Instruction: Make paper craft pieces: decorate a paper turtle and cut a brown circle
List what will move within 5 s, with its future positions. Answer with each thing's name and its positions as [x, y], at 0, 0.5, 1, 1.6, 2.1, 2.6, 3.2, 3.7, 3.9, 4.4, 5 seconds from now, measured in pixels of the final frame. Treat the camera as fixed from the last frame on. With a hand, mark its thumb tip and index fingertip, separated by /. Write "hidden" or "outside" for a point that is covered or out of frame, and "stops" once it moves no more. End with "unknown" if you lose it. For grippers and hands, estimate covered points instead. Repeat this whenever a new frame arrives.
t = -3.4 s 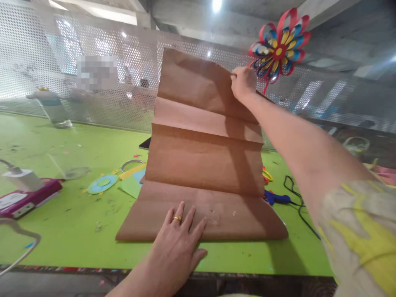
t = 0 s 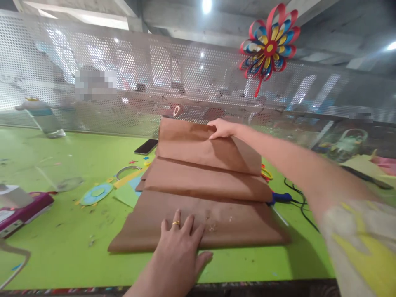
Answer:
large folded brown paper sheet: [201, 186] [198, 195] [201, 199] [207, 200] [211, 202] [210, 198] [205, 197] [205, 197] [206, 198] [211, 199] [206, 198]
left hand: [207, 249]/[205, 226] [211, 254]/[208, 222] [212, 258]/[206, 226] [216, 278]/[207, 233] unknown
right hand: [206, 139]/[204, 134] [199, 148]/[198, 143] [232, 269]/[222, 236] [232, 274]/[226, 237] [232, 275]/[222, 240] [229, 272]/[222, 235] [226, 276]/[219, 236] outside/[214, 245] outside/[212, 244] [221, 290]/[213, 247] outside/[212, 247]

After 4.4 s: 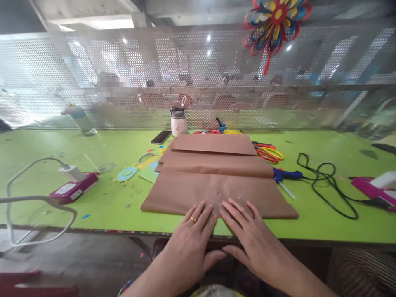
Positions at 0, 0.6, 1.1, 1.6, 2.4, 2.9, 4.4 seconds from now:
left hand: [222, 255]/[219, 213] [225, 248]/[220, 211] [220, 247]/[217, 210] [179, 243]/[187, 208] [146, 229]/[153, 208] [194, 202]/[199, 201] [191, 207]/[192, 195]
right hand: [226, 243]/[219, 212] [222, 247]/[218, 212] [252, 245]/[250, 212] [276, 239]/[280, 214] [285, 250]/[289, 220] [209, 212]/[201, 199] [266, 150]/[266, 148]

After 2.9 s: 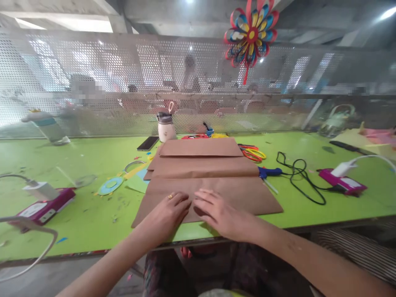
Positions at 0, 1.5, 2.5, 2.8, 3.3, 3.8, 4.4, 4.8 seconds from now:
orange and yellow handled scissors: [251, 153] [250, 153] [267, 143] [276, 141] [266, 171] [298, 188] [316, 202] [318, 200]
left hand: [189, 208]/[193, 206] [186, 213]/[186, 202] [182, 220]/[187, 215] [179, 224]/[187, 224] [185, 220]/[186, 227] [173, 204]/[174, 198] [178, 201]/[174, 195] [176, 193]/[169, 196]
right hand: [205, 216]/[196, 204] [251, 152]/[251, 149] [259, 130]/[258, 132] [266, 140]/[267, 140] [258, 178]/[253, 165] [292, 190]/[292, 179] [314, 205]/[308, 193] [311, 205]/[306, 190]

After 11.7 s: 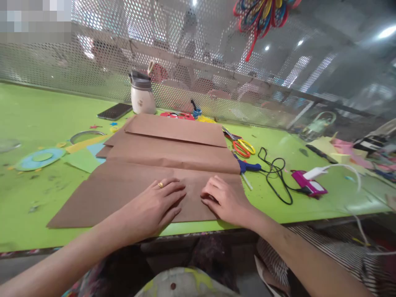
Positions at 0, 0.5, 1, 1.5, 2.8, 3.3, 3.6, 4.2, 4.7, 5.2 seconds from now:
large folded brown paper sheet: [172, 169] [173, 169] [174, 171] [174, 171] [174, 171] [174, 183] [170, 205] [165, 208] [166, 213] [163, 217]
blue hot glue gun: [246, 167] [246, 167] [246, 167] [246, 167] [253, 153] [249, 144] [187, 155] [94, 199] [94, 201] [91, 217]
left hand: [180, 207]/[188, 197] [180, 208]/[188, 195] [172, 213]/[178, 201] [150, 229]/[163, 212] [170, 199]/[161, 191] [160, 210]/[162, 218] [156, 279]/[166, 270] [164, 268]/[165, 265] [167, 266]/[163, 271] [162, 266]/[162, 270]
right hand: [204, 198]/[205, 202] [204, 199]/[207, 201] [211, 210]/[203, 203] [214, 224]/[207, 210] [256, 161]/[253, 157] [250, 148]/[244, 152] [191, 162]/[193, 171] [89, 211]/[120, 213] [91, 208]/[119, 210] [91, 221]/[120, 225]

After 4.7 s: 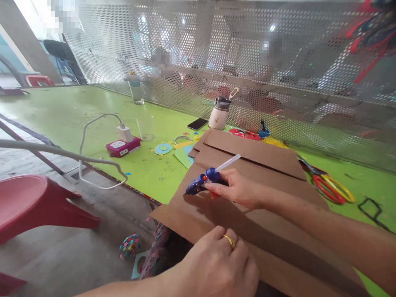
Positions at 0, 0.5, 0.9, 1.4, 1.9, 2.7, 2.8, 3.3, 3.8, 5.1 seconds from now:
large folded brown paper sheet: [247, 214] [245, 217] [245, 213] [247, 216] [245, 214] [249, 225] [249, 217] [250, 221] [249, 227] [253, 220]
blue hot glue gun: [205, 181] [203, 191] [207, 179] [209, 182] [211, 177] [226, 192] [223, 179] [231, 193] [238, 205] [222, 190]
left hand: [251, 261]/[243, 264] [248, 258]/[242, 262] [250, 258]/[242, 263] [248, 259]/[241, 263] [249, 258]/[240, 262] [250, 269]/[243, 265] [252, 271]/[244, 265] [251, 269]/[247, 255] [250, 269]/[246, 259] [247, 265]/[244, 263]
right hand: [205, 186]/[213, 195] [204, 194]/[213, 206] [207, 182]/[215, 194] [210, 184]/[219, 196] [211, 179]/[221, 191] [226, 196]/[233, 206] [223, 187]/[231, 199] [233, 199]/[233, 206] [241, 207]/[237, 211] [223, 197]/[227, 202]

